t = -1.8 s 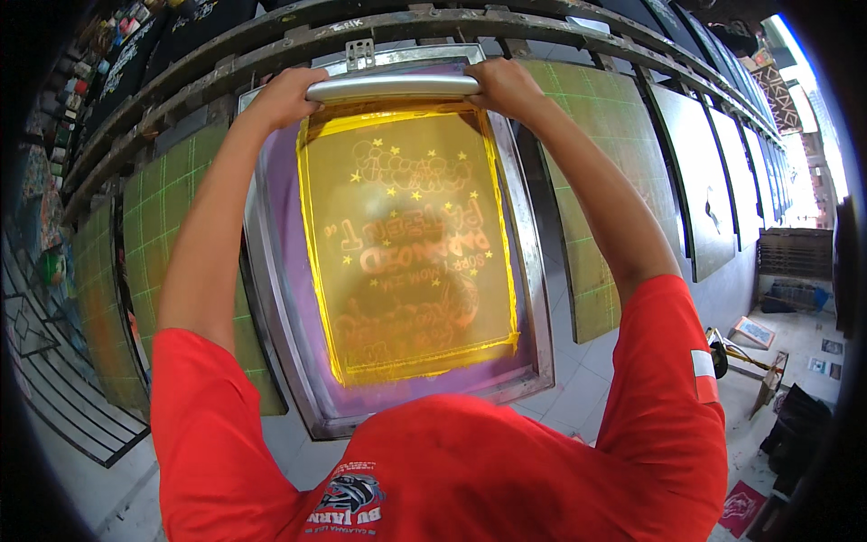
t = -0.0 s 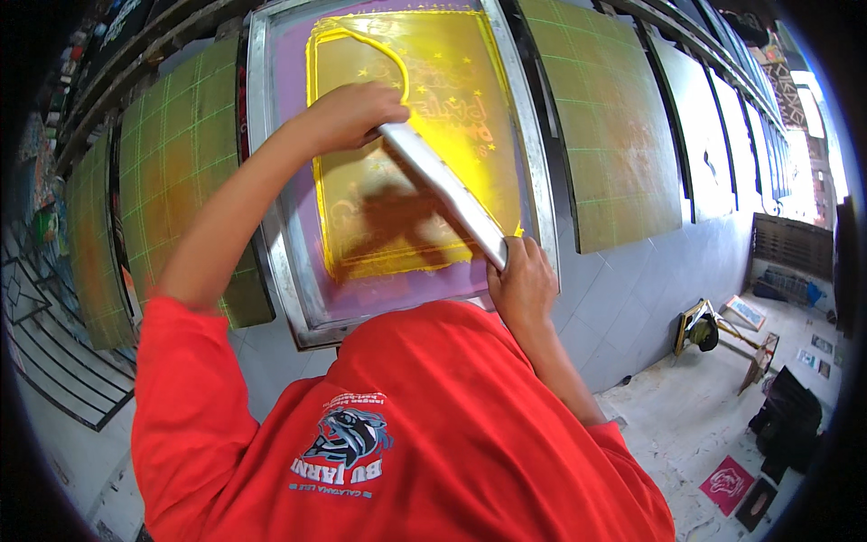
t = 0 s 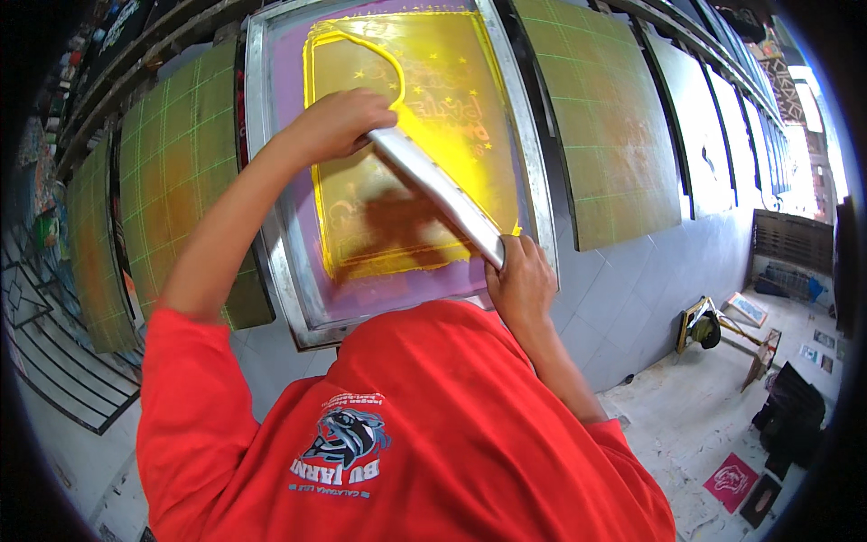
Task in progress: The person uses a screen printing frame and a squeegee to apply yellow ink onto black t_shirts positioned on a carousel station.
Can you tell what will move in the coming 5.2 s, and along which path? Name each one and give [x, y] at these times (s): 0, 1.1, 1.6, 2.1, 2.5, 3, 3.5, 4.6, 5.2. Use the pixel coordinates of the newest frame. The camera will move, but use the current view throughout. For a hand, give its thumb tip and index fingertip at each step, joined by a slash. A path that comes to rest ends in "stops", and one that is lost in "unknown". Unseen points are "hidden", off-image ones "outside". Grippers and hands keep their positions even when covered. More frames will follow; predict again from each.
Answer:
aluminum-handled squeegee: [436, 194] [416, 125] [381, 6] [386, 47] [393, 154] [415, 196] [431, 245] [401, 102] [393, 1]
left hand: [365, 135]/[380, 127] [312, 138]/[313, 126] [309, 27]/[308, 17] [319, 96]/[312, 86] [358, 239]/[344, 227] [360, 280]/[353, 265] [355, 303]/[356, 275] [306, 126]/[307, 106] [323, 17]/[327, 4]
right hand: [494, 264]/[506, 244] [513, 136]/[509, 118] [455, 9]/outside [441, 21]/[432, 9] [438, 92]/[421, 84] [489, 148]/[470, 133] [521, 235]/[509, 212] [504, 103]/[497, 87] [464, 5]/outside

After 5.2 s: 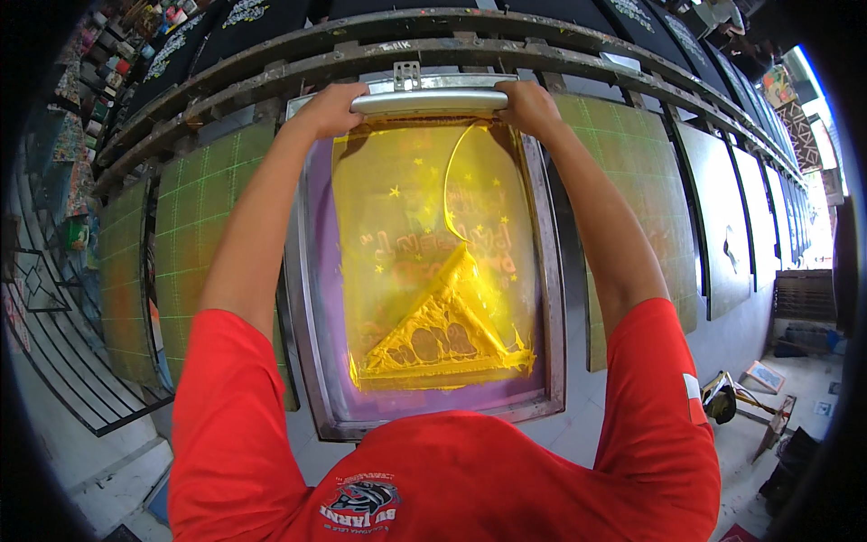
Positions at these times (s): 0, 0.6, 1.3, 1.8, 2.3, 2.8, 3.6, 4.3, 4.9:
aluminum-handled squeegee: [429, 103] [440, 197] [450, 379] [447, 363] [448, 372] [453, 392] [446, 379] [410, 418] [239, 440]
aluminum screen printing frame: [427, 244] [427, 244] [427, 244] [427, 244] [427, 244] [427, 244] [423, 249] [373, 276] [171, 347]
left hand: [360, 118]/[364, 102] [355, 216]/[359, 204] [371, 404]/[379, 390] [370, 396]/[375, 378] [363, 404]/[369, 388] [386, 421]/[388, 408] [312, 371]/[310, 366] [257, 411]/[268, 404] [167, 450]/[176, 439]
right hand: [499, 112]/[498, 95] [509, 206]/[512, 189] [527, 379]/[522, 366] [530, 371]/[523, 355] [534, 385]/[531, 372] [521, 403]/[521, 393] [561, 349]/[556, 349] [533, 382]/[532, 373] [269, 415]/[280, 403]

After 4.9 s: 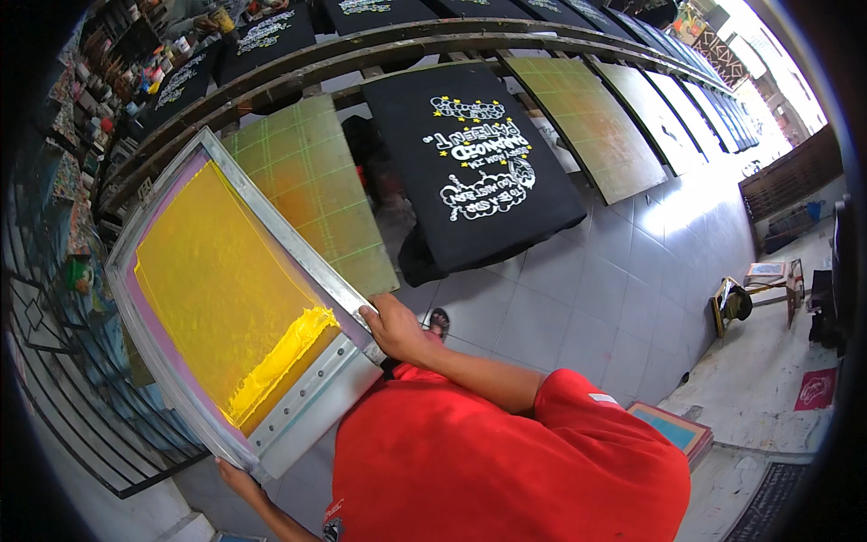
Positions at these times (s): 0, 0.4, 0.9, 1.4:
aluminum-handled squeegee: [312, 404] [270, 405] [219, 390] [193, 362]
aluminum screen printing frame: [228, 295] [195, 290] [168, 287] [156, 269]
left hand: [214, 456]/[223, 447] [181, 442]/[189, 438] [142, 401]/[155, 408] [127, 367]/[139, 375]
right hand: [365, 308]/[370, 303] [309, 328]/[318, 322] [259, 336]/[270, 335] [225, 318]/[240, 327]

